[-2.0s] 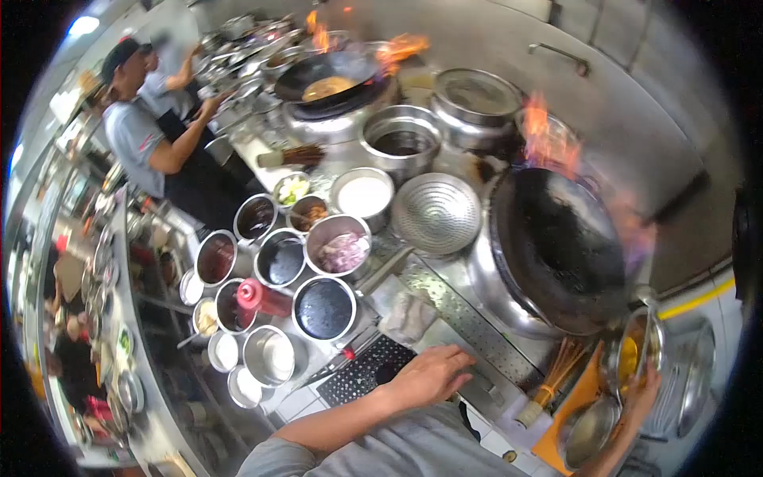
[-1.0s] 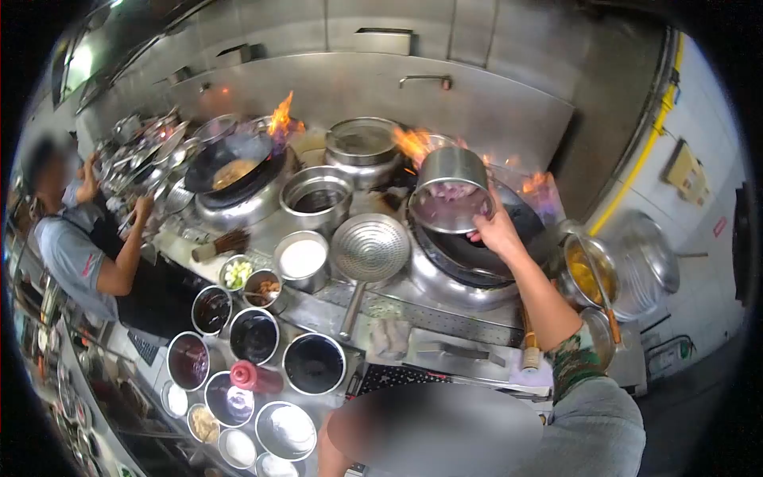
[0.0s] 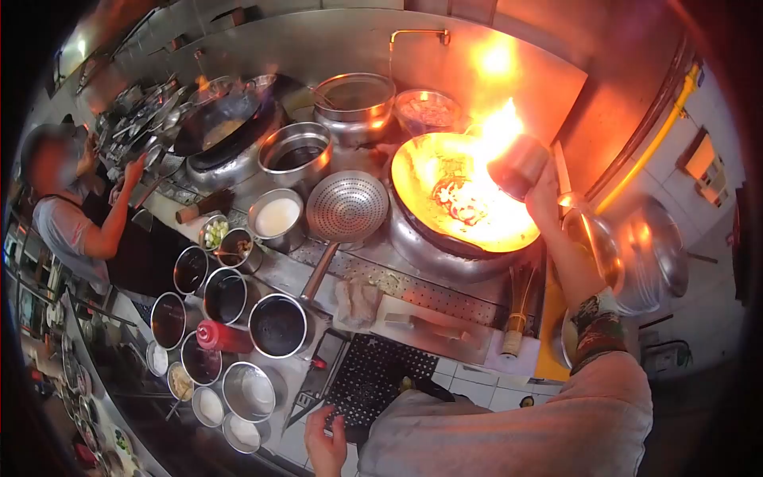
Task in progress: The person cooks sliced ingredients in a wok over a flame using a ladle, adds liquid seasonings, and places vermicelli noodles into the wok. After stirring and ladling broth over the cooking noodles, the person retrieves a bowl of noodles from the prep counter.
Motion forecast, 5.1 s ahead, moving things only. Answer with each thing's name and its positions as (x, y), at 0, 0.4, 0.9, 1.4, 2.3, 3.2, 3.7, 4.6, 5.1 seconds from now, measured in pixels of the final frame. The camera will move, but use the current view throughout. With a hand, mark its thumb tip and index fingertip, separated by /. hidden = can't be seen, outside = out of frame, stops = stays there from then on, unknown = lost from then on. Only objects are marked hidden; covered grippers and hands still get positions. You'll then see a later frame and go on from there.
straight-sided steel pot: (520, 166) (195, 371) outside outside stops
shallow steel mixing bowl: hidden outside outside outside (130, 369) (208, 266) outside hidden hidden
long steel ladle with wooden handle: (593, 248) (593, 248) (593, 248) (593, 248) (593, 248) (593, 248) (591, 249) (589, 251) (567, 219)
left hand: (340, 418)/(333, 410) outside outside outside outside outside outside (349, 458)/(343, 450) (386, 423)/(381, 413)
right hand: (541, 188)/(549, 158) (305, 302)/(301, 298) outside outside (178, 371)/(180, 366) (269, 284)/(268, 282) outside (579, 279)/(587, 266) (580, 278)/(578, 261)

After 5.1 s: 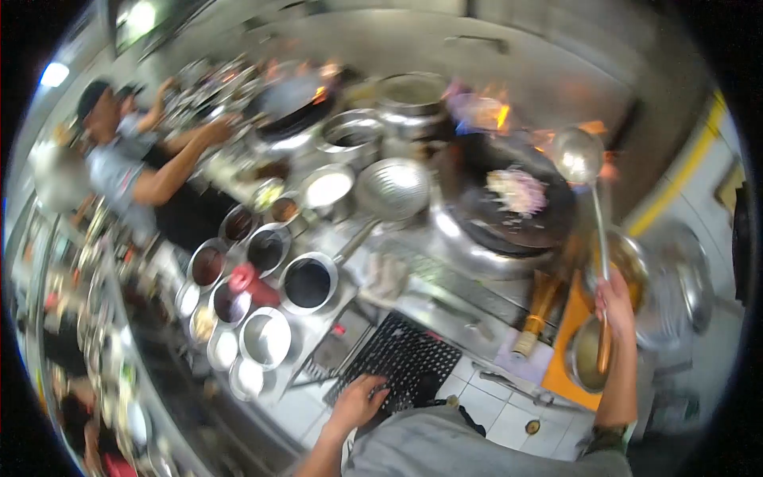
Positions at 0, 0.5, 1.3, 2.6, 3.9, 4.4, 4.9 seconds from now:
long steel ladle with wooden handle: (600, 233) (256, 331) (242, 333) (542, 218) (607, 402) (600, 283) (625, 319)
left hand: (386, 393)/(383, 382) (324, 422)/(321, 412) (301, 421)/(300, 411) (427, 357)/(426, 346) (427, 373)/(433, 364) (417, 365)/(422, 355) (429, 368)/(434, 357)
right hand: (599, 284)/(600, 269) (284, 370)/(271, 338) (263, 365)/(249, 349) (552, 259)/(553, 238) (617, 424)/(611, 429) (609, 300)/(610, 299) (598, 377)/(628, 350)

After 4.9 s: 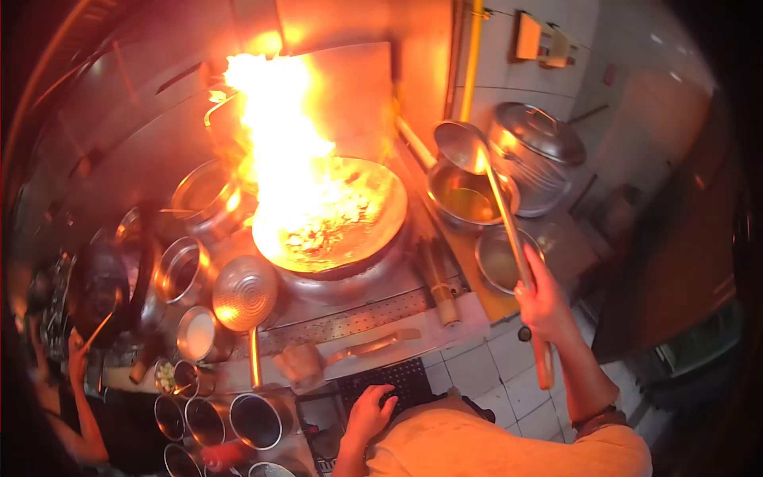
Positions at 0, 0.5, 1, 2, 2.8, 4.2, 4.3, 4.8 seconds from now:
long steel ladle with wooden handle: (505, 227) (545, 305) (554, 295) (399, 209) (401, 180) (242, 440) (240, 439) (235, 442)
left hand: (397, 399)/(392, 388) (413, 394)/(412, 383) (401, 395)/(398, 385) (372, 392)/(364, 383) (360, 265)/(346, 270) unknown
right hand: (524, 289)/(530, 248) (549, 340)/(552, 317) (573, 307)/(574, 315) (410, 224)/(407, 222) (421, 208)/(409, 189) (273, 453)/(256, 431) (273, 453)/(254, 431) (267, 456)/(250, 439)

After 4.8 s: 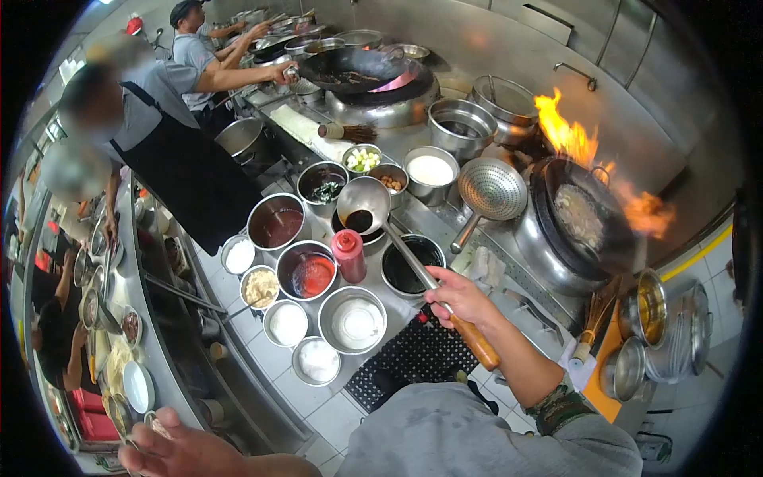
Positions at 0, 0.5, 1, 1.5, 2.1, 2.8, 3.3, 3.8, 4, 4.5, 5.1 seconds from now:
long steel ladle with wooden handle: (412, 259) (570, 233) (623, 246) (590, 240) (420, 231) (370, 200) (381, 200) (605, 239) (613, 245) (621, 237) (548, 208)
small metal sauce spoon: hidden hidden hidden hidden (314, 193) (308, 216) (314, 188) hidden hidden hidden hidden
left hand: outside (297, 219)/(298, 221) (306, 192)/(305, 203) (324, 198)/(324, 212) (306, 208)/(300, 218) (301, 226)/(311, 233) (302, 214)/(308, 230) (304, 254)/(306, 257) (355, 256)/(353, 254) (281, 332)/(274, 328) (236, 305)/(241, 306)
right hand: (431, 296)/(422, 271) (578, 283)/(574, 254) (615, 278)/(620, 263) (604, 291)/(599, 269) (460, 286)/(452, 249) (393, 234)/(389, 210) (418, 231)/(404, 215) (604, 275)/(610, 256) (612, 282)/(615, 265) (615, 288)/(621, 267) (570, 278)/(576, 244)

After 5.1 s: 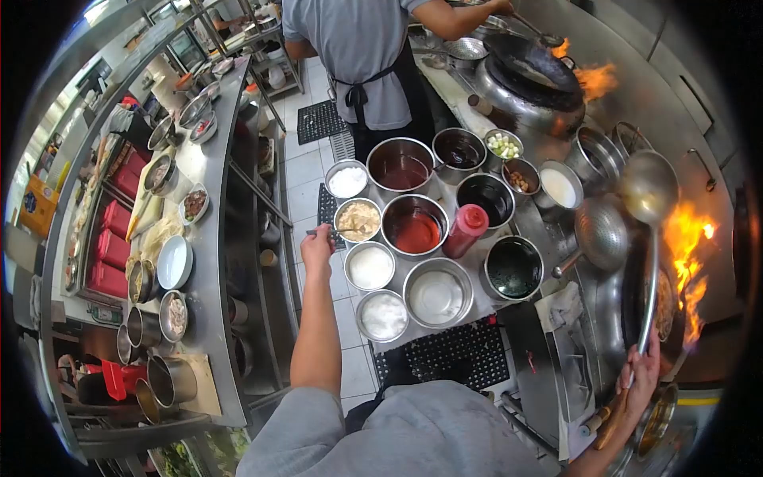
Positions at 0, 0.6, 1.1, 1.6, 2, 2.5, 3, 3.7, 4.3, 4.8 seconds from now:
long steel ladle with wooden handle: (651, 280) (552, 246) (488, 264) (440, 293) (453, 291) (442, 297) (445, 299) (468, 344) (495, 361) (494, 357)
slim metal seasoning spoon: (331, 230) (344, 230) (338, 232) (337, 234) (338, 238) (340, 254) (353, 275) (350, 306) (364, 322) (369, 319)
left hand: (325, 227)/(329, 229) (334, 227)/(337, 230) (316, 231)/(325, 233) (331, 231)/(335, 233) (325, 234)/(332, 238) (325, 257)/(329, 256) (339, 273)/(345, 276) (328, 313)/(331, 309) (343, 320)/(350, 320) (344, 319)/(352, 319)
right hand: (638, 351)/(654, 324) (548, 340)/(571, 301) (499, 355)/(516, 310) (465, 360)/(466, 325) (474, 359)/(476, 320) (466, 361)/(467, 323) (468, 366)/(471, 330) (501, 409)/(496, 372) (523, 418)/(520, 383) (522, 416)/(520, 381)

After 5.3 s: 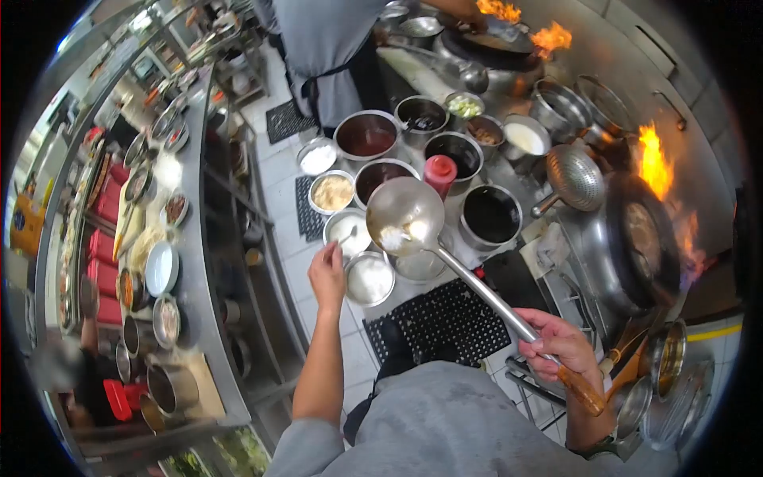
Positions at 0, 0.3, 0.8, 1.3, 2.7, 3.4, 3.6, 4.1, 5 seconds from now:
long steel ladle with wooden handle: (477, 286) (648, 220) (662, 281) (667, 283) (675, 310) (672, 294) (677, 291) (560, 272) (591, 271)
red squeeze bottle: (439, 175) (439, 175) (438, 182) (588, 161) (633, 188) (652, 200) (592, 155) (453, 174) (465, 188)
left hand: (334, 251)/(330, 246) (374, 246)/(348, 218) (447, 188)/(421, 162) (586, 157)/(564, 112) (653, 221)/(649, 213) (666, 201)/(662, 176) (601, 158)/(590, 120) (470, 171)/(441, 145) (472, 209)/(445, 174)
right hand: (535, 346)/(518, 311) (649, 309)/(651, 274) (651, 311)/(658, 296) (654, 319)/(659, 306) (662, 343)/(665, 329) (651, 334)/(665, 319) (665, 338)/(668, 321) (567, 354)/(573, 314) (600, 366)/(596, 326)

